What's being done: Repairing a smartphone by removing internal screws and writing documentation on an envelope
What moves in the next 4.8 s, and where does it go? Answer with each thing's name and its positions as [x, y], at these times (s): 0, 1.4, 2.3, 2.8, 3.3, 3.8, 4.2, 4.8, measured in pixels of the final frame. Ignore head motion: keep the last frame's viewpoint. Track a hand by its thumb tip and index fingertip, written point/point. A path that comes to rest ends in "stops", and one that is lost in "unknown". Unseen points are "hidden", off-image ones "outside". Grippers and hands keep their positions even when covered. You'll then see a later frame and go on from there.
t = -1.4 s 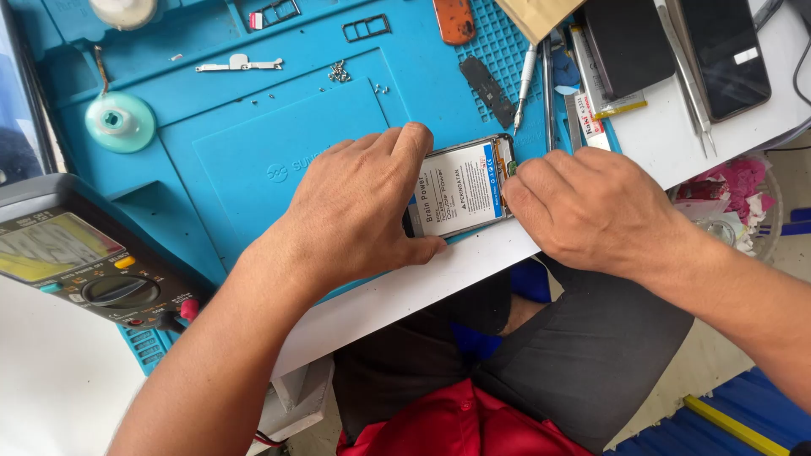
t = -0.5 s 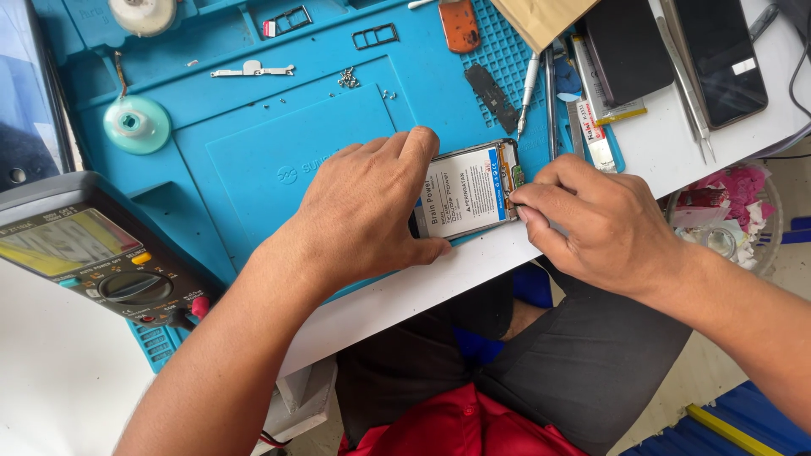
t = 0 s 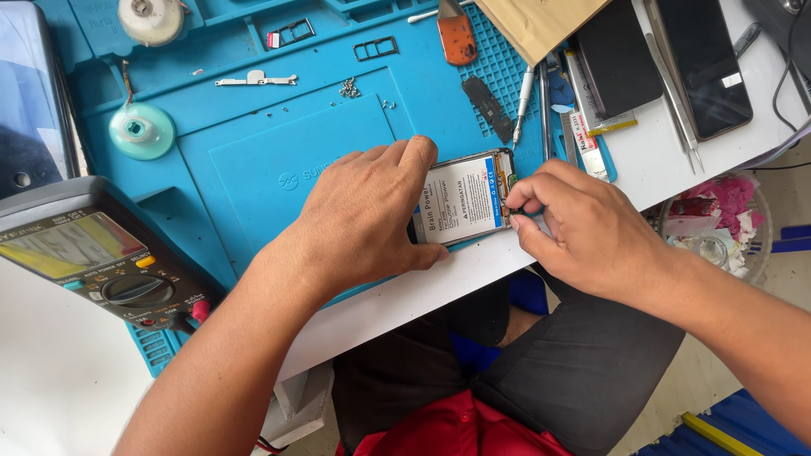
small green circuit board: [509, 179] [506, 176] [508, 178] [513, 184] [515, 186] [513, 194] [513, 194] [525, 204]
right hand: [516, 222]/[514, 208] [510, 213]/[517, 220] [511, 214]/[518, 221] [538, 226]/[499, 217] [548, 227]/[502, 191] [529, 232]/[507, 168] [527, 228]/[510, 180] [537, 198]/[534, 191]

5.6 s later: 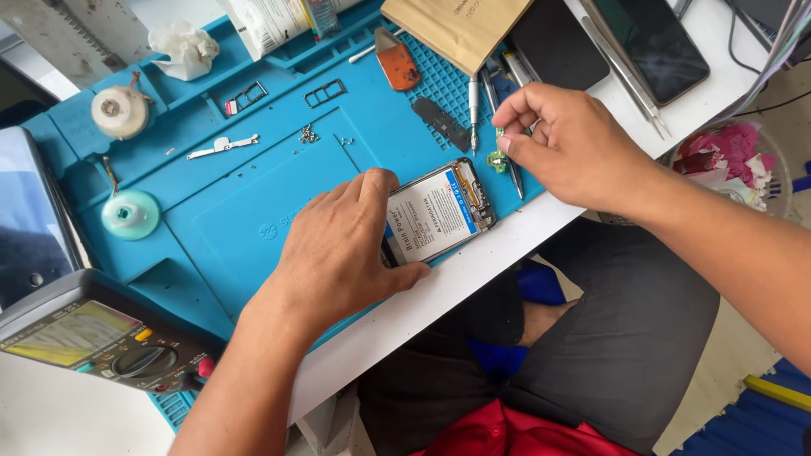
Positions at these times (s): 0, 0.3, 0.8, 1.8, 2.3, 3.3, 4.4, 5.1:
opened smartphone with white battery: [422, 218] [421, 217] [423, 218] [438, 214] [445, 218] [443, 220] [469, 182] [443, 204]
small green circuit board: [498, 152] [485, 137] [452, 89] [431, 87] stops
left hand: [427, 275]/[391, 198] [426, 275]/[391, 200] [428, 276]/[390, 205] [438, 268]/[411, 182] [450, 268]/[420, 183] [444, 273]/[420, 188] [447, 236]/[377, 128] [474, 258]/[414, 146]
right hand: [501, 141]/[498, 132] [489, 120]/[487, 112] [461, 79]/[449, 81] [531, 166]/[526, 154] [531, 220]/[528, 180] [512, 233]/[530, 166] [556, 218]/[555, 191] [430, 324]/[465, 257]

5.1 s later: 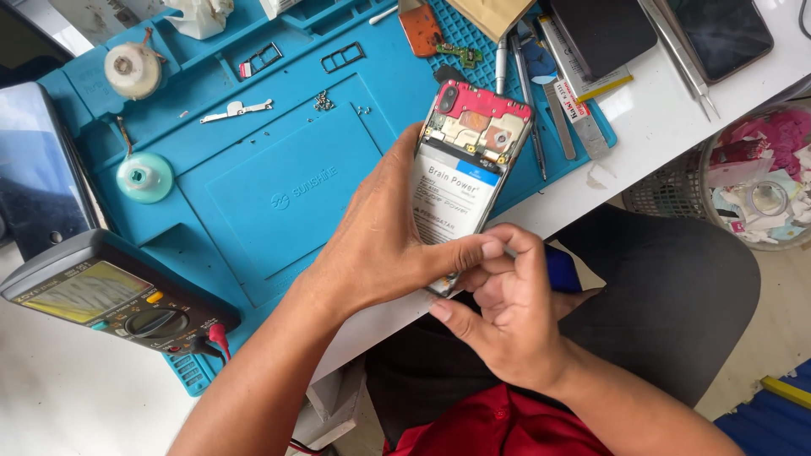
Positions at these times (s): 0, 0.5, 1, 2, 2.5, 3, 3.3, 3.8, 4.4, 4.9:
opened smartphone with white battery: [463, 184] [423, 185] [432, 201] [442, 197] [448, 193] [440, 188] [441, 192] stops
silver screwdriver with red cap: [501, 65] [501, 65] [501, 65] [500, 70] [519, 77] [592, 157] [611, 192] [547, 160] [562, 136] [583, 126]
left hand: [492, 243]/[435, 119] [457, 243]/[389, 118] [453, 255]/[414, 132] [448, 251]/[425, 140] [447, 244]/[429, 136] [435, 241]/[420, 132] [438, 245]/[424, 139] [431, 247]/[421, 139] [436, 248]/[427, 144] [436, 247]/[428, 145]
right hand: [441, 307]/[482, 240] [469, 286]/[464, 235] [539, 153]/[515, 139] [501, 74]/[500, 75] [539, 99]/[520, 89] [621, 172]/[565, 134] [612, 233]/[594, 210] [511, 194]/[534, 182] [555, 155]/[579, 165] [578, 141]/[586, 167]

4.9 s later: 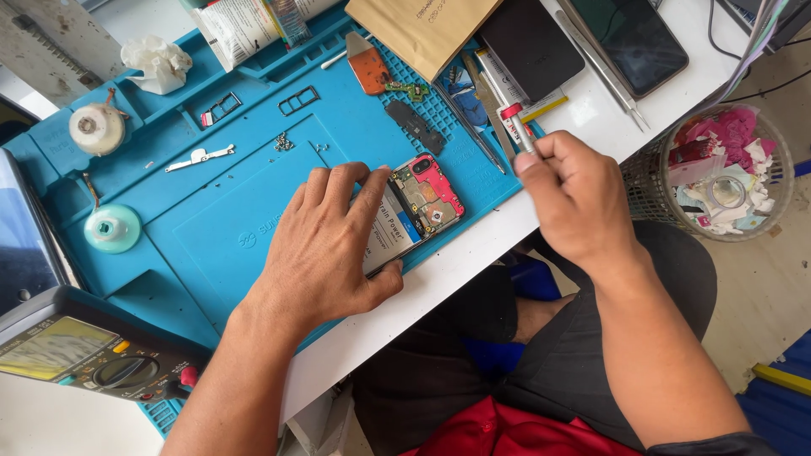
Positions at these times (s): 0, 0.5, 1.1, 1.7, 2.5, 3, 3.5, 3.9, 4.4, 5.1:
silver screwdriver with red cap: [526, 143] [575, 145] [512, 168] [499, 185] [485, 185] [491, 184] [491, 183] [489, 188] [472, 196] [482, 192]
left hand: [401, 267]/[384, 172] [398, 270]/[384, 181] [400, 266]/[384, 176] [416, 257]/[386, 175] stops
right hand: [523, 157]/[535, 180] [548, 155]/[591, 112] [496, 175]/[555, 105] [485, 193]/[529, 130] [470, 193]/[489, 142] [491, 183]/[495, 139] [492, 182]/[498, 139] [476, 188]/[488, 154] [458, 203]/[469, 168] [470, 214]/[488, 149]

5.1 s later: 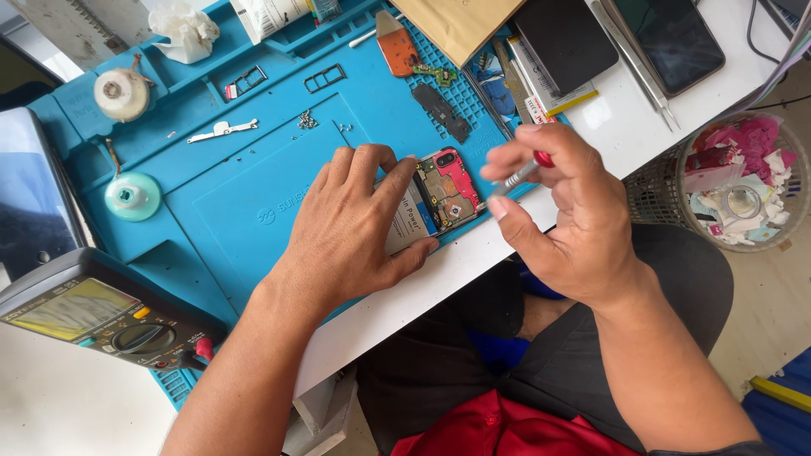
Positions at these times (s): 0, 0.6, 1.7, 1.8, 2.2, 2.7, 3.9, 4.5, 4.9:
opened smartphone with white battery: [421, 206] [402, 204] stops
silver screwdriver with red cap: [516, 179] [496, 137] [500, 184] stops
dark ballpoint pen: [487, 104] hidden [545, 131] [591, 172] [589, 184] [525, 172] [532, 162] [533, 159] [538, 150]
brown paper envelope: [456, 22] [456, 22] hidden hidden [435, 152] [416, 157] [425, 151] stops
left hand: [437, 246]/[413, 162] [426, 193]/[396, 135] unknown
right hand: [497, 202]/[522, 136] [484, 147]/[486, 67] [574, 157]/[573, 171] [629, 191]/[613, 180] [594, 250]/[583, 205] [437, 185]/[439, 192] [443, 181]/[454, 191] [443, 184]/[453, 192] [446, 176]/[457, 183]

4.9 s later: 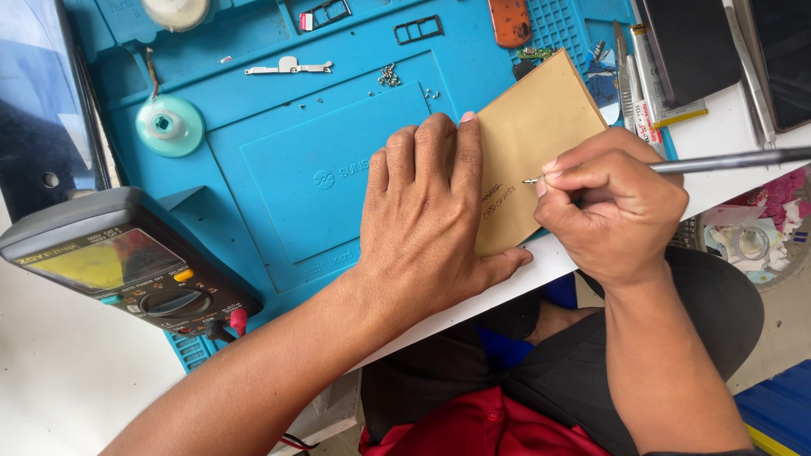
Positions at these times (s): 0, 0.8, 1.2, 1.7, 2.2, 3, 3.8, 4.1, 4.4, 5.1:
dark ballpoint pen: [672, 167] [661, 166] [663, 169] [670, 166] [706, 138] [685, 83] [669, 192] [669, 192] [669, 192] hidden
brown paper envelope: [535, 142] [536, 142] [537, 142] [537, 142] [535, 151] [545, 125] [598, 106] [596, 106] [578, 108] [587, 122]
left hand: [526, 261]/[466, 121] [528, 261]/[467, 121] [527, 260]/[467, 122] [526, 261]/[467, 121] [522, 267]/[468, 118] [534, 234]/[453, 90] [557, 253]/[470, 83] [557, 241]/[457, 67] [543, 220]/[436, 67] [551, 239]/[445, 83]
right hand: [538, 173]/[554, 184] [537, 176]/[548, 188] [538, 170]/[553, 185] [541, 173]/[555, 185] [639, 182]/[616, 157] [633, 169]/[636, 55] [694, 207]/[721, 155] [758, 242]/[783, 207] [727, 250]/[732, 227] [619, 166]/[647, 190]

